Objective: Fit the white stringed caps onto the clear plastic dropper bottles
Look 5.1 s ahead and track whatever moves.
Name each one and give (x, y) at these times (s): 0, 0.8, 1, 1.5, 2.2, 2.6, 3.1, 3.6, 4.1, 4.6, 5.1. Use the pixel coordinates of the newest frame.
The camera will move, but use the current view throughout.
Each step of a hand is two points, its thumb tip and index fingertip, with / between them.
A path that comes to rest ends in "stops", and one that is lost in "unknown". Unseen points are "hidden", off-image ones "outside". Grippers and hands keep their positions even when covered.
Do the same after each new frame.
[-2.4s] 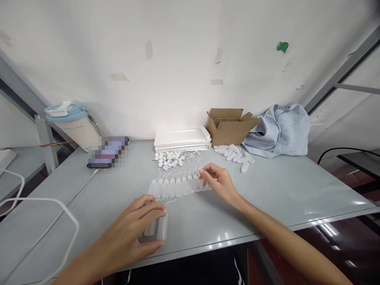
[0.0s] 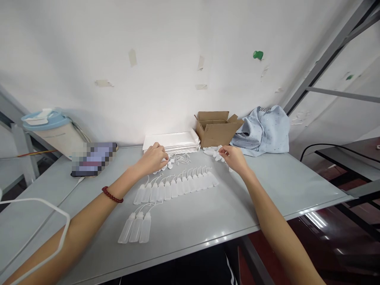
clear plastic dropper bottle: hidden (214, 154) (213, 154) (197, 157) (179, 177) (179, 180) (177, 184) (184, 172) (179, 181) (156, 230) (155, 227)
white stringed cap: hidden (160, 150) (155, 149) (154, 163) (165, 169) (170, 176) (174, 180) (183, 165) (177, 174) (159, 214) (157, 211)
left hand: (168, 161)/(168, 164) (164, 150)/(163, 151) (158, 151)/(155, 150) (154, 164)/(153, 164) (165, 169)/(166, 172) (172, 175)/(171, 174) (178, 181)/(178, 179) (176, 184)/(176, 170) (178, 189)/(183, 178) (147, 238)/(161, 221) (146, 236)/(159, 218)
right hand: (223, 154)/(218, 154) (214, 157)/(207, 153) (213, 156)/(208, 154) (202, 159)/(199, 154) (183, 181)/(182, 173) (181, 186)/(180, 176) (179, 190)/(176, 177) (184, 178)/(181, 167) (181, 185)/(179, 177) (196, 163)/(199, 177) (193, 166)/(197, 180)

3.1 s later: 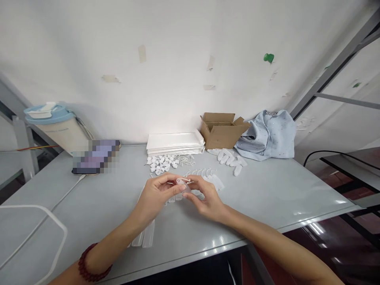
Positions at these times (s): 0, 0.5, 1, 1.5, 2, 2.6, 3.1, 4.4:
clear plastic dropper bottle: (184, 187) (191, 174) (187, 184) (161, 236) (159, 233) (157, 233) (160, 233) (160, 233)
white stringed cap: (180, 182) (189, 166) (183, 176) (163, 217) (161, 214) stops
left hand: (185, 184)/(185, 182) (183, 186)/(183, 172) (184, 192)/(190, 180) (151, 242)/(166, 225) (149, 240)/(164, 221) (149, 240)/(162, 221) (150, 217)/(159, 201) (163, 156)/(163, 156)
right hand: (186, 193)/(183, 179) (191, 180)/(188, 168) (189, 188)/(185, 179) (203, 165)/(206, 180) (200, 168)/(204, 182) (200, 169)/(204, 183) (208, 160)/(211, 173) (231, 161)/(223, 157)

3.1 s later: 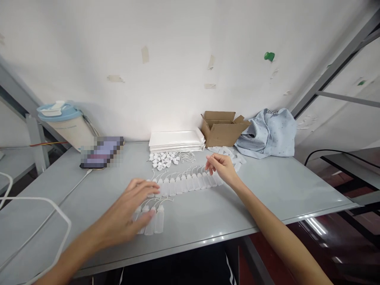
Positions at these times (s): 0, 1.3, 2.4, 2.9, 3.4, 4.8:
clear plastic dropper bottle: hidden (225, 156) (191, 172) (186, 179) (187, 177) (190, 184)
white stringed cap: hidden (162, 154) (167, 169) (180, 174) (184, 176) (187, 176)
left hand: (152, 208)/(160, 194) (165, 152)/(165, 153) (168, 169)/(169, 173) (181, 171)/(180, 179) (183, 176)/(184, 183) (189, 189)/(190, 176)
right hand: (207, 156)/(210, 169) (231, 159)/(223, 154) (194, 175)/(186, 168) (189, 182)/(182, 169) (192, 179)/(184, 171) (189, 175)/(186, 175)

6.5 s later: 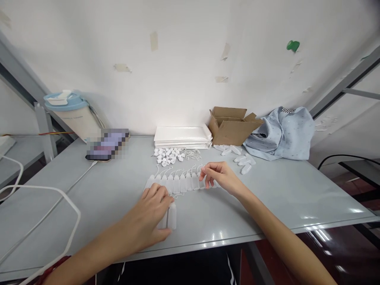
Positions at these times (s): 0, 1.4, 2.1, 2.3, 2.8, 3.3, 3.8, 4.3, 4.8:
white cap string: hidden hidden hidden hidden (191, 154) (196, 169) (197, 184) (195, 173) (199, 177)
clear plastic dropper bottle: hidden hidden hidden hidden (229, 152) (203, 174) (201, 184) (200, 179) (202, 180)
left hand: (166, 225)/(173, 213) (161, 228)/(171, 213) (175, 160)/(173, 163) (182, 155)/(184, 156) (190, 155)/(191, 157) (192, 168)/(196, 169) (198, 184)/(196, 191) (194, 175)/(193, 178) (195, 180)/(196, 188)
right hand: (201, 168)/(203, 179) (203, 167)/(204, 178) (216, 154)/(216, 163) (225, 150)/(223, 157) (233, 155)/(227, 154) (202, 175)/(199, 170) (200, 183)/(200, 188) (202, 180)/(202, 184) (199, 181)/(199, 183)

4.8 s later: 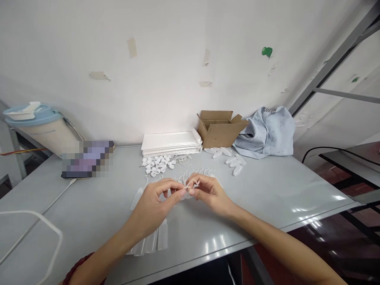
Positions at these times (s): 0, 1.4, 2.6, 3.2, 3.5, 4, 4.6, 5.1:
white cap string: (189, 186) (188, 192) (185, 186) (186, 189) (185, 200) (191, 202) (195, 185) (193, 187)
left hand: (185, 189)/(187, 198) (188, 192)/(188, 204) (180, 195)/(178, 196) (187, 189)/(187, 192) (185, 188)/(181, 199) (186, 186)/(185, 198) (186, 189)/(188, 190) (187, 195)/(192, 197)
right hand: (188, 191)/(190, 192) (188, 194)/(191, 194) (191, 187)/(192, 190) (189, 189)/(191, 190) (189, 187)/(184, 183) (188, 188)/(181, 188) (186, 191)/(188, 194) (190, 198)/(193, 200)

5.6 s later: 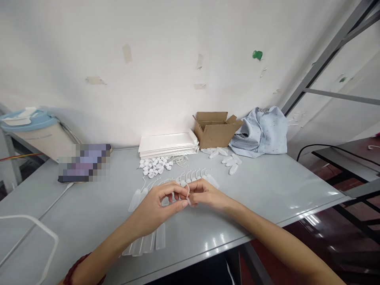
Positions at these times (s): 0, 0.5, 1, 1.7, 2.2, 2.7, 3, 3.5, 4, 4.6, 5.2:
white cap string: (188, 192) (185, 195) (177, 184) (181, 186) (177, 181) (180, 188) (181, 191) (180, 190) (186, 185) (187, 185) (191, 197)
clear plastic dropper bottle: (191, 197) (190, 197) (186, 189) (185, 190) (184, 189) (185, 190) (185, 193) (185, 192) (192, 191) (188, 189) (188, 193)
left hand: (187, 200)/(191, 203) (186, 195)/(184, 202) (179, 186)/(180, 192) (178, 188)/(184, 190) (179, 186)/(181, 189) (183, 188)/(184, 198) (181, 190)/(183, 200) (181, 190)/(180, 203) (175, 181)/(180, 196) (181, 186)/(180, 188) (183, 194)/(184, 199)
right hand: (190, 202)/(190, 204) (187, 197)/(185, 200) (183, 189)/(182, 190) (183, 187)/(179, 189) (184, 188)/(182, 189) (183, 187)/(181, 189) (185, 190)/(186, 195) (184, 190)/(184, 194) (188, 184)/(190, 188) (184, 184)/(185, 191) (185, 190)/(189, 196)

